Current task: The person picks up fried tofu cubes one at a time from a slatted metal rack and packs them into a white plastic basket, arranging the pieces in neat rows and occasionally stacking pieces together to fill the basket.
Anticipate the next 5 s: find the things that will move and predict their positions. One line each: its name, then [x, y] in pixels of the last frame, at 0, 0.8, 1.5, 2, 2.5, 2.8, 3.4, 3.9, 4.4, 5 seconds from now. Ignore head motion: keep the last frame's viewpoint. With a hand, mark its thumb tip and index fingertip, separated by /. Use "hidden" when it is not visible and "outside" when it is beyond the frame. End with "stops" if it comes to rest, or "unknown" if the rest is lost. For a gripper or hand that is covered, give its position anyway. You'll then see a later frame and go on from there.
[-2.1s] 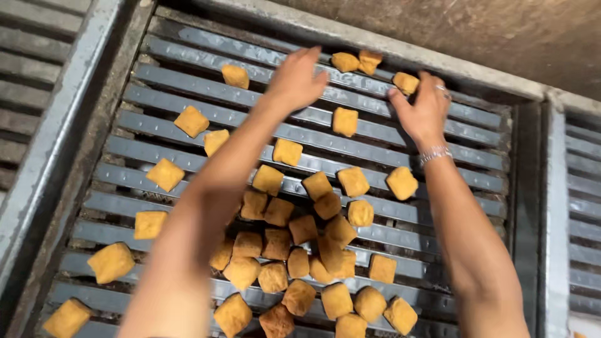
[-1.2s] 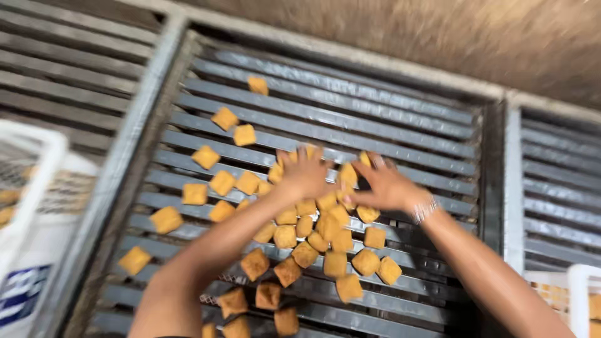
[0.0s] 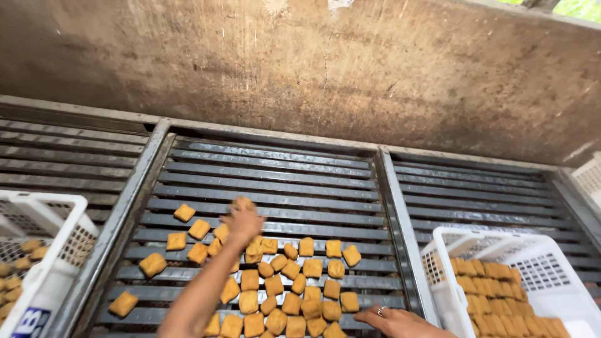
stack of fried tofu cubes: hidden [351, 303] [381, 312] [357, 306] [328, 298] [333, 259] [295, 281] [286, 270] [265, 271] [371, 279]
left hand: [269, 216]/[257, 201] [253, 299]/[229, 277] outside/[193, 333] outside outside outside outside outside outside outside
right hand: [376, 330]/[358, 311] outside [378, 321]/[382, 301] [350, 313]/[362, 299] [327, 315]/[334, 295] [334, 272]/[339, 255] [297, 298]/[295, 277] [285, 291]/[291, 263] [272, 291]/[257, 266] [366, 305]/[384, 278]

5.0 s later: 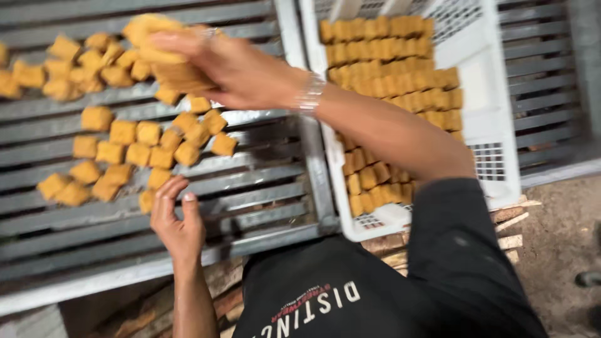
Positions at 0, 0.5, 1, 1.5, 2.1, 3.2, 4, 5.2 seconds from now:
stack of fried tofu cubes: [169, 54] [404, 37] [395, 59] [401, 54] hidden hidden hidden hidden
stack of fried tofu cubes: [224, 144] [224, 144] [224, 144] [224, 144] [224, 144] [237, 120] [239, 94] [189, 72]
left hand: [187, 191]/[185, 183] [389, 44]/[389, 30] [386, 64]/[377, 65] [401, 63]/[388, 65] [127, 133]/[120, 128] [80, 161]/[85, 156] [91, 162]/[95, 156] [90, 161]/[93, 156]
right hand: [204, 93]/[172, 45] [428, 58]/[403, 30] [419, 61]/[395, 50] [411, 54]/[398, 34] [237, 131]/[219, 122] [241, 133]/[240, 117] [245, 108]/[243, 90] [192, 94]/[195, 57]

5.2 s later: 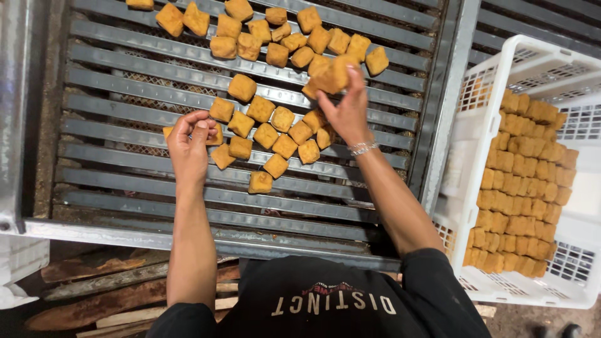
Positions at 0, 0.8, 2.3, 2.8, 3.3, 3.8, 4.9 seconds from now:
stack of fried tofu cubes: [333, 75] [312, 56] [468, 117] [485, 127] hidden hidden hidden
left hand: [205, 121]/[206, 115] [213, 207]/[213, 198] [448, 118]/[441, 114] [477, 133]/[468, 124] [257, 184]/[257, 172] [176, 202]/[173, 194] [177, 203]/[175, 198]
right hand: [320, 93]/[351, 66] [306, 86]/[318, 27] [481, 132]/[480, 129] [492, 127]/[484, 112] [405, 116]/[399, 108] [336, 113]/[335, 104] [339, 162]/[339, 155]

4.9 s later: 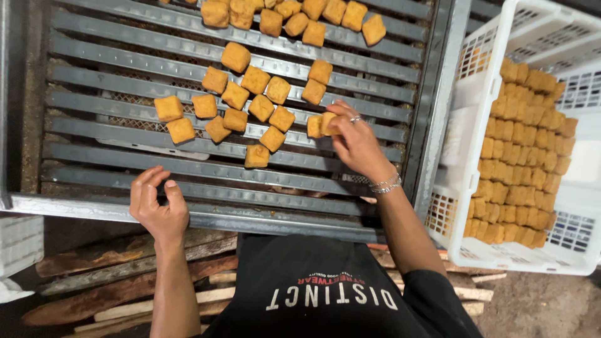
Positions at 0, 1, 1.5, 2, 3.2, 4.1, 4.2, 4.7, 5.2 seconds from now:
stack of fried tofu cubes: [329, 123] [327, 67] [288, 84] [257, 69] [570, 67] [512, 92] [506, 93] [542, 88] hidden
left hand: [170, 179]/[167, 174] [169, 182]/[166, 177] [170, 183]/[168, 176] [171, 185]/[169, 178] [160, 136]/[164, 125] [502, 90]/[489, 90] [502, 94]/[489, 92] [534, 94]/[522, 78] [246, 152]/[237, 137]
right hand: [336, 137]/[336, 128] [321, 83]/[333, 57] [287, 107]/[290, 77] [259, 97]/[261, 63] [552, 98]/[581, 53] [524, 91]/[513, 80] [515, 98]/[505, 92] [572, 75]/[572, 57] [384, 44]/[376, 26]

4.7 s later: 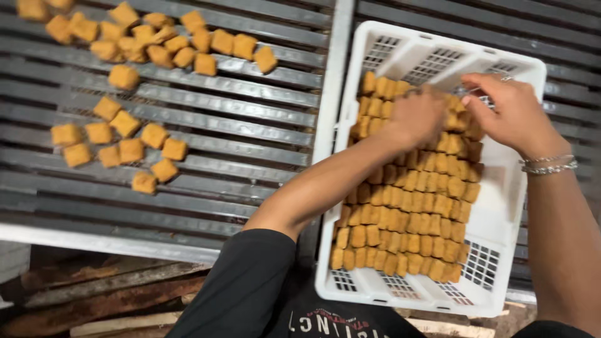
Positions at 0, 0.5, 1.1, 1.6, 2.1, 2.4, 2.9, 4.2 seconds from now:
stack of fried tofu cubes: [266, 59] [264, 57] [273, 61] [257, 48] [242, 107] [207, 105] [191, 91] [415, 71]
left hand: [444, 118]/[435, 103] [146, 177]/[137, 163] [94, 210]/[91, 205] [93, 212]/[91, 208] [90, 211]/[89, 207] [92, 210]/[90, 205] [94, 212]/[91, 208] [88, 147]/[91, 141]
right hand: [463, 100]/[463, 82] [271, 75]/[263, 58] [232, 97]/[226, 74] [271, 61]/[267, 45] [249, 120]/[251, 98] [225, 125]/[216, 100] [204, 110]/[198, 85] [399, 101]/[424, 48]

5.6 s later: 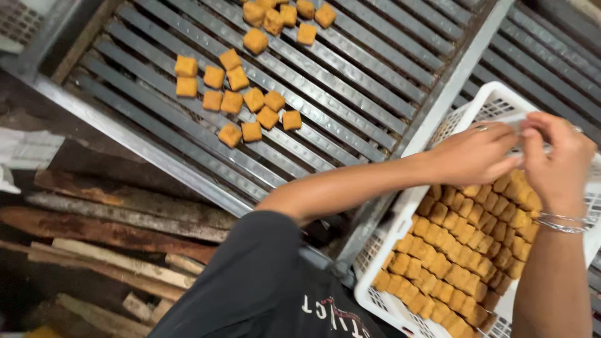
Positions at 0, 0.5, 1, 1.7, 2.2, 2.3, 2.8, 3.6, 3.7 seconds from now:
stack of fried tofu cubes: [292, 120] [293, 124] [285, 98] [245, 72] [254, 42] [243, 52] [215, 40] [545, 175] [525, 169]
left hand: [514, 160]/[515, 137] [193, 111]/[185, 94] [187, 142]/[183, 133] [188, 144]/[184, 138] [187, 146]/[184, 141] [186, 147]/[183, 141] [170, 138]/[169, 136] [214, 103]/[217, 98] [302, 119]/[306, 114]
right hand: [519, 129]/[520, 123] [306, 138]/[299, 124] [286, 113]/[293, 97] [251, 92]/[254, 65] [252, 72]/[261, 38] [243, 82]/[252, 45] [227, 65]/[208, 26] [531, 185]/[539, 173] [526, 182]/[504, 163]

